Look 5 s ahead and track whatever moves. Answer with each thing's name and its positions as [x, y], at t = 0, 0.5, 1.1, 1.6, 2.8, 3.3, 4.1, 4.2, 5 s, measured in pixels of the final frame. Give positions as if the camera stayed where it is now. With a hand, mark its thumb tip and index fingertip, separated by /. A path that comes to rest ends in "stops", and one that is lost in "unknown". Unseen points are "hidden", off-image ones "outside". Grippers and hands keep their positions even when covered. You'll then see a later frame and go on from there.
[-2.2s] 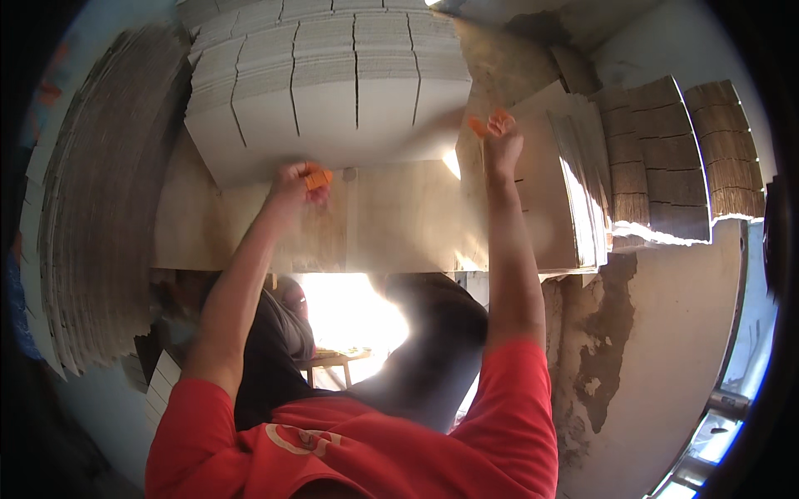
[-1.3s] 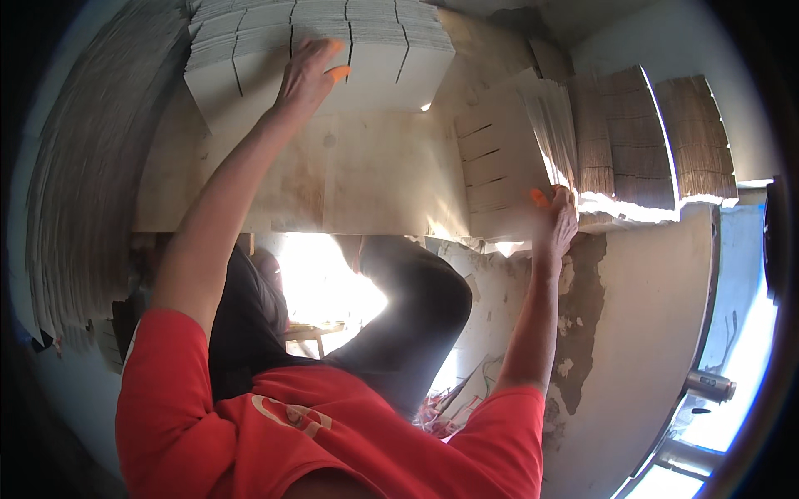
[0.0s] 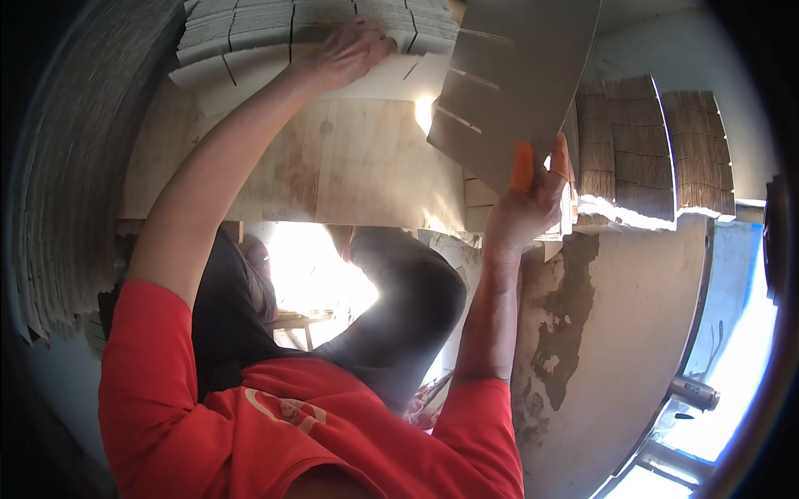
short slotted cardboard divider: [512, 81] [494, 84] [466, 98] [494, 86] [482, 81] [471, 83] [450, 113] [468, 117] [463, 101]
long slotted cardboard strip: [318, 85] [296, 104] [320, 139] [348, 171] [342, 188] [336, 199] [342, 214] [348, 213] [342, 233]
long slotted cardboard strip: hidden [318, 59] [318, 59] [318, 59] [316, 72] [296, 87] [319, 142] [344, 165] [337, 183]
left hand: [373, 54]/[380, 51] [382, 100]/[385, 102] [415, 166]/[415, 164] [375, 52]/[377, 23] [364, 55]/[374, 48] [368, 67]/[374, 70] [407, 162]/[407, 147] [414, 145]/[409, 113] [362, 52]/[371, 49]
right hand: [523, 149]/[554, 138] [514, 149]/[552, 127] [474, 162]/[488, 149] [472, 167]/[504, 148] [470, 165]/[507, 138] [467, 163]/[498, 136] [453, 197]/[483, 169] [461, 200]/[493, 175] [460, 188]/[490, 167]

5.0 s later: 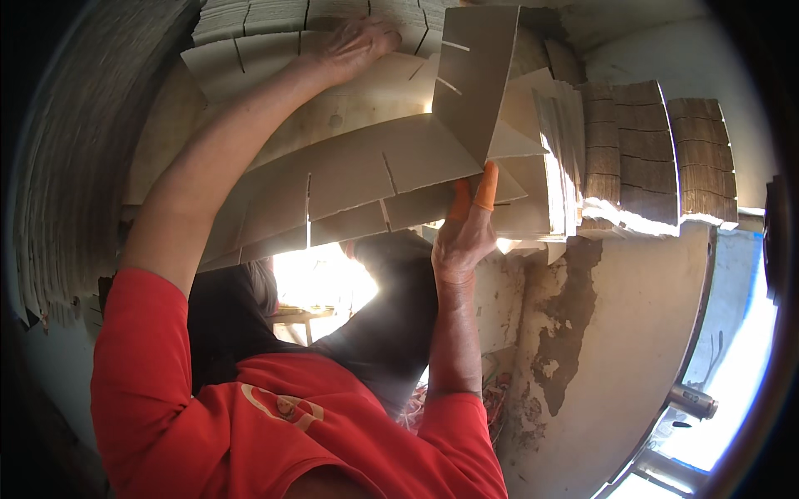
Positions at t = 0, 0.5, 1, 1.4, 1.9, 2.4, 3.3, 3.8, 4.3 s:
short slotted cardboard divider: [472, 100] [472, 109] [472, 118] [466, 121] [467, 100] [468, 102] [447, 119] [443, 130] [443, 130]
long slotted cardboard strip: [347, 172] [347, 188] [354, 193] [354, 182] [352, 193] [347, 198] [345, 176] stops
long slotted cardboard strip: [325, 69] [315, 82] [332, 103] [355, 119] [355, 149] [351, 150] [349, 149] [348, 148] [345, 142]
long slotted cardboard strip: hidden [332, 47] [332, 47] [332, 47] [333, 59] [320, 70] [316, 81] stops
left hand: [374, 49]/[383, 46] [383, 69]/[399, 67] [404, 88]/[406, 90] [421, 127]/[417, 110] [375, 32]/[388, 15] [377, 53]/[389, 50] [385, 73]/[389, 70] [381, 75]/[384, 70] [378, 73]/[382, 67]
right hand: [467, 185]/[498, 164] [467, 201]/[496, 177] [468, 202]/[496, 175] [464, 202]/[495, 174] [463, 198]/[488, 172] [466, 202]/[489, 172] [460, 196]/[477, 162] [463, 200]/[478, 153] [470, 191]/[477, 148]

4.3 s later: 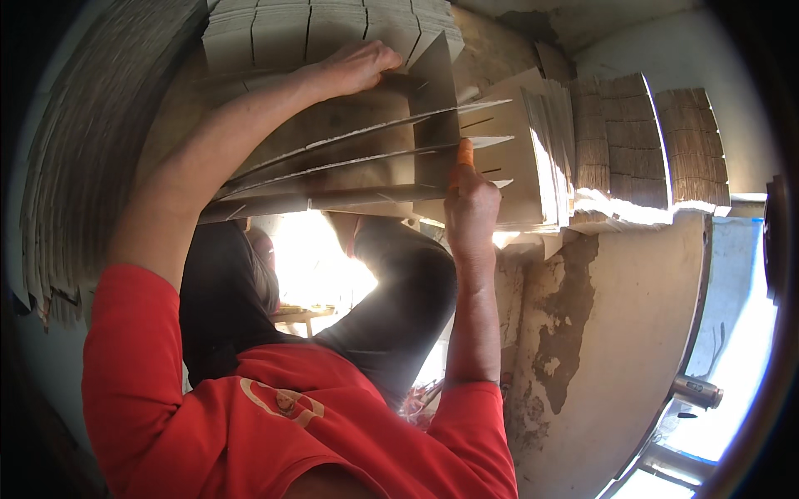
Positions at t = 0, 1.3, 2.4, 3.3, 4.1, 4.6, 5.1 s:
short slotted cardboard divider: [434, 122] [421, 125] [418, 218] stops
long slotted cardboard strip: [343, 198] [339, 197] [339, 183] [328, 185] [335, 181] stops
long slotted cardboard strip: [343, 162] [338, 161] [336, 141] stops
long slotted cardboard strip: [343, 135] [338, 136] [329, 103] stops
long slotted cardboard strip: [318, 82] [337, 90] [324, 68] stops
short slotted cardboard divider: [506, 160] [506, 160] [506, 159] [412, 123] [399, 112] [355, 116] [361, 142]
left hand: [373, 74]/[377, 69] [370, 69]/[369, 61] [287, 96]/[296, 64] [305, 175]/[301, 166] [318, 171]/[315, 164] [319, 172]/[319, 160] [315, 168]/[316, 156]
right hand: [462, 180]/[467, 139] [451, 170]/[451, 143] [531, 179]/[546, 174] [488, 138]/[508, 88] [467, 132]/[477, 85] [409, 145]/[413, 88] [386, 159]/[394, 118]

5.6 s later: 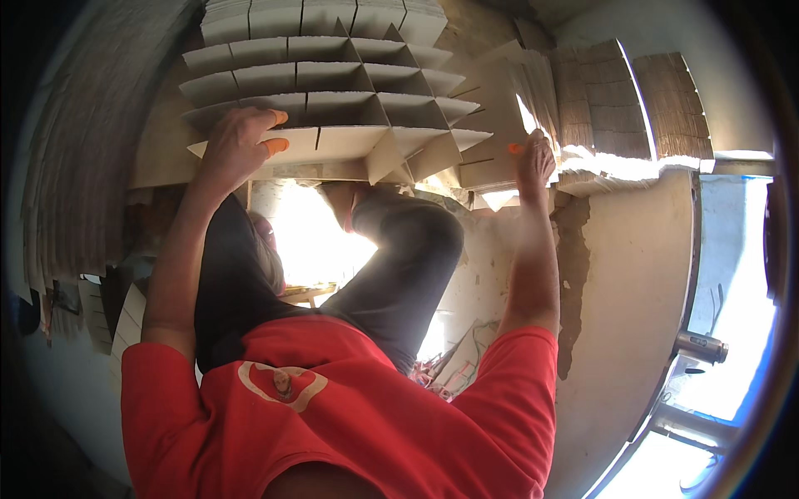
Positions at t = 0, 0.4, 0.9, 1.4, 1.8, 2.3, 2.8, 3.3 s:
long slotted cardboard strip: [342, 143] [343, 143] [342, 144] [333, 144] [319, 148] [320, 148] [314, 133] [340, 139]
short slotted cardboard divider: [493, 122] [493, 120] [503, 117] [398, 51] [324, 67] [318, 68] [302, 84] [315, 113]
left hand: [282, 141]/[281, 116] [280, 141]/[276, 117] [282, 142]/[279, 116] [275, 141]/[276, 130] [281, 144]/[280, 136] [284, 138]/[283, 129] [285, 131]/[284, 121] [280, 136]/[282, 116]
right hand: [519, 145]/[531, 140] [514, 144]/[529, 136] [534, 135]/[546, 137] [488, 73]/[513, 37] [400, 73]/[408, 32] [377, 63]/[373, 33] [340, 110]/[326, 53] [376, 109]/[378, 82]

